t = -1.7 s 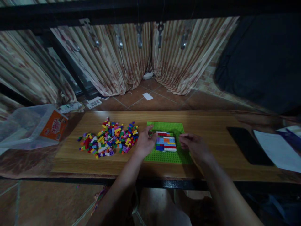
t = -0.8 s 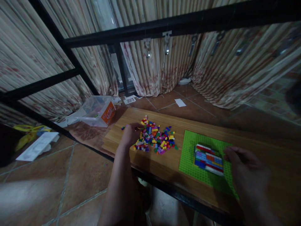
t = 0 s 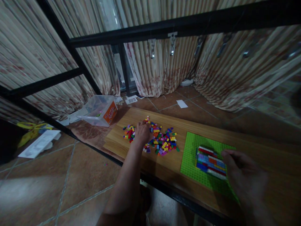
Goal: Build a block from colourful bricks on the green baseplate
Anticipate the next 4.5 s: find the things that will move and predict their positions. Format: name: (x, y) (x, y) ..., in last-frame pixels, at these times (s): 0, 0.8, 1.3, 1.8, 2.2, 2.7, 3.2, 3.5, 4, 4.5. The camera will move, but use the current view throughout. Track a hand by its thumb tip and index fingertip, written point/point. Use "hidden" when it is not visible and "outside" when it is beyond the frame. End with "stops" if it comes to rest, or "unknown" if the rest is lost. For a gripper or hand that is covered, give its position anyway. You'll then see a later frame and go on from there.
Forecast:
light blue brick: hidden hidden hidden (199, 143) (207, 149) (208, 151) (206, 151) stops
left hand: (151, 134)/(151, 128) (152, 132)/(153, 130) (155, 129)/(154, 127) (197, 141)/(194, 140) (205, 148)/(204, 148) (205, 150)/(206, 152) (204, 150)/(205, 150) (198, 144)/(200, 147) (201, 148)/(201, 147) (201, 148)/(202, 148)
right hand: (223, 154)/(223, 153) (231, 152)/(229, 153) (232, 153)/(230, 154) (228, 152)/(225, 150) (222, 152)/(216, 151) (217, 152)/(213, 151) (216, 153)/(212, 154) (218, 152)/(214, 153) (215, 152)/(212, 153) (214, 152)/(211, 153)

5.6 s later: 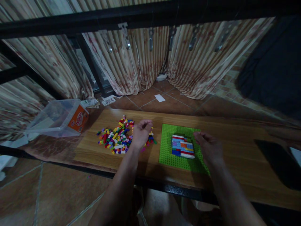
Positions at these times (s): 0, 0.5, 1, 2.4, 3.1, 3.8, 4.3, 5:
long red brick: hidden hidden hidden hidden hidden (160, 131) (156, 132) (142, 128)
left hand: (153, 124)/(153, 123) (147, 123)/(146, 122) (115, 132)/(118, 128) (109, 139)/(112, 135) (114, 133)/(115, 133) (165, 136)/(162, 138) (163, 137)/(162, 139) (146, 132)/(144, 133)
right hand: (194, 134)/(194, 135) (191, 134)/(191, 136) (190, 137)/(190, 138) (184, 139)/(185, 140) (184, 137)/(184, 138) (165, 137)/(164, 137) (164, 138)/(163, 138) (152, 142)/(153, 143)

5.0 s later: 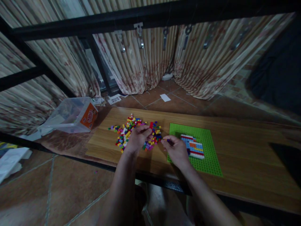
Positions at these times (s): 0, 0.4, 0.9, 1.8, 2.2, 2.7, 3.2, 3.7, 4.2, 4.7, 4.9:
long red brick: (151, 126) (151, 130) (166, 139) (185, 140) (158, 150) (155, 148) stops
yellow brick: hidden hidden hidden hidden hidden hidden hidden hidden hidden (170, 138) (184, 135)
left hand: (156, 130)/(153, 131) (154, 133)/(151, 132) (168, 139)/(166, 143) (177, 137)/(175, 140) (137, 124)/(138, 126) (144, 139)/(149, 135) (151, 141)/(153, 138) (151, 140)/(152, 136) (153, 139)/(153, 139) (173, 140)/(169, 138) (172, 137)/(171, 134)
right hand: (161, 140)/(162, 141) (158, 144)/(157, 138) (171, 141)/(165, 138) (193, 142)/(189, 141) (163, 151)/(160, 151) (161, 146)/(157, 146) (169, 141)/(165, 141) (165, 146)/(160, 146) (169, 144)/(164, 144) (173, 142)/(170, 139) (190, 137)/(186, 136)

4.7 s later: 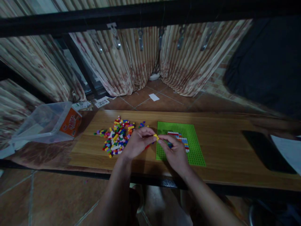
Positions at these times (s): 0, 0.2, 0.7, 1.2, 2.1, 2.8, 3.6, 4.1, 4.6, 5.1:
yellow brick: (156, 137) (170, 132) (181, 136) stops
left hand: (158, 139)/(155, 137) (158, 136)/(157, 133) (158, 136)/(158, 136) (157, 136)/(158, 136) (155, 136)/(155, 135) (151, 134)/(153, 135) (159, 138)/(160, 138) (164, 142)/(164, 138) (172, 142)/(175, 137) (174, 142)/(176, 137)
right hand: (159, 140)/(156, 138) (174, 134)/(171, 134) (186, 135)/(182, 137) (183, 134)/(180, 136) (187, 130)/(184, 131) (183, 134)/(183, 136) (181, 135)/(180, 140) (180, 137)/(180, 139) (183, 136)/(181, 138) (184, 135)/(183, 138)

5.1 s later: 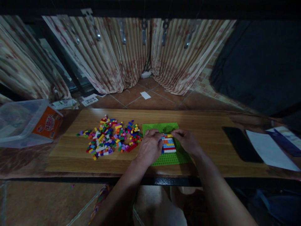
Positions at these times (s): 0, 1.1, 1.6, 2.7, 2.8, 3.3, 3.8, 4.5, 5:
yellow brick: hidden hidden hidden hidden hidden hidden hidden (150, 140) (159, 144)
left hand: (162, 141)/(164, 136) (162, 143)/(167, 139) (162, 144)/(166, 140) (136, 128)/(139, 119) (124, 127)/(127, 119) (97, 142)/(100, 138) (100, 143)/(102, 138) (148, 142)/(151, 142) (157, 145)/(161, 140)
right hand: (171, 133)/(171, 136) (169, 137)/(168, 137) (168, 137)/(170, 136) (163, 146)/(164, 135) (163, 152)/(163, 138) (166, 148)/(166, 137) (165, 144)/(167, 135) (176, 132)/(174, 131) (162, 145)/(157, 142)

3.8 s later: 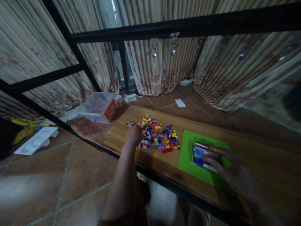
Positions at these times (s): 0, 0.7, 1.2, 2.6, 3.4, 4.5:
yellow brick: hidden (194, 149) (202, 156) (198, 156) hidden hidden
left hand: (142, 134)/(143, 131) (190, 149)/(194, 151) (199, 157)/(206, 154) (196, 154)/(198, 152) (197, 154)/(199, 153) (137, 129)/(139, 126)
right hand: (208, 159)/(210, 151) (230, 151)/(225, 150) (206, 159)/(200, 154) (203, 154)/(206, 153) (204, 156)/(206, 156) (212, 151)/(211, 153)

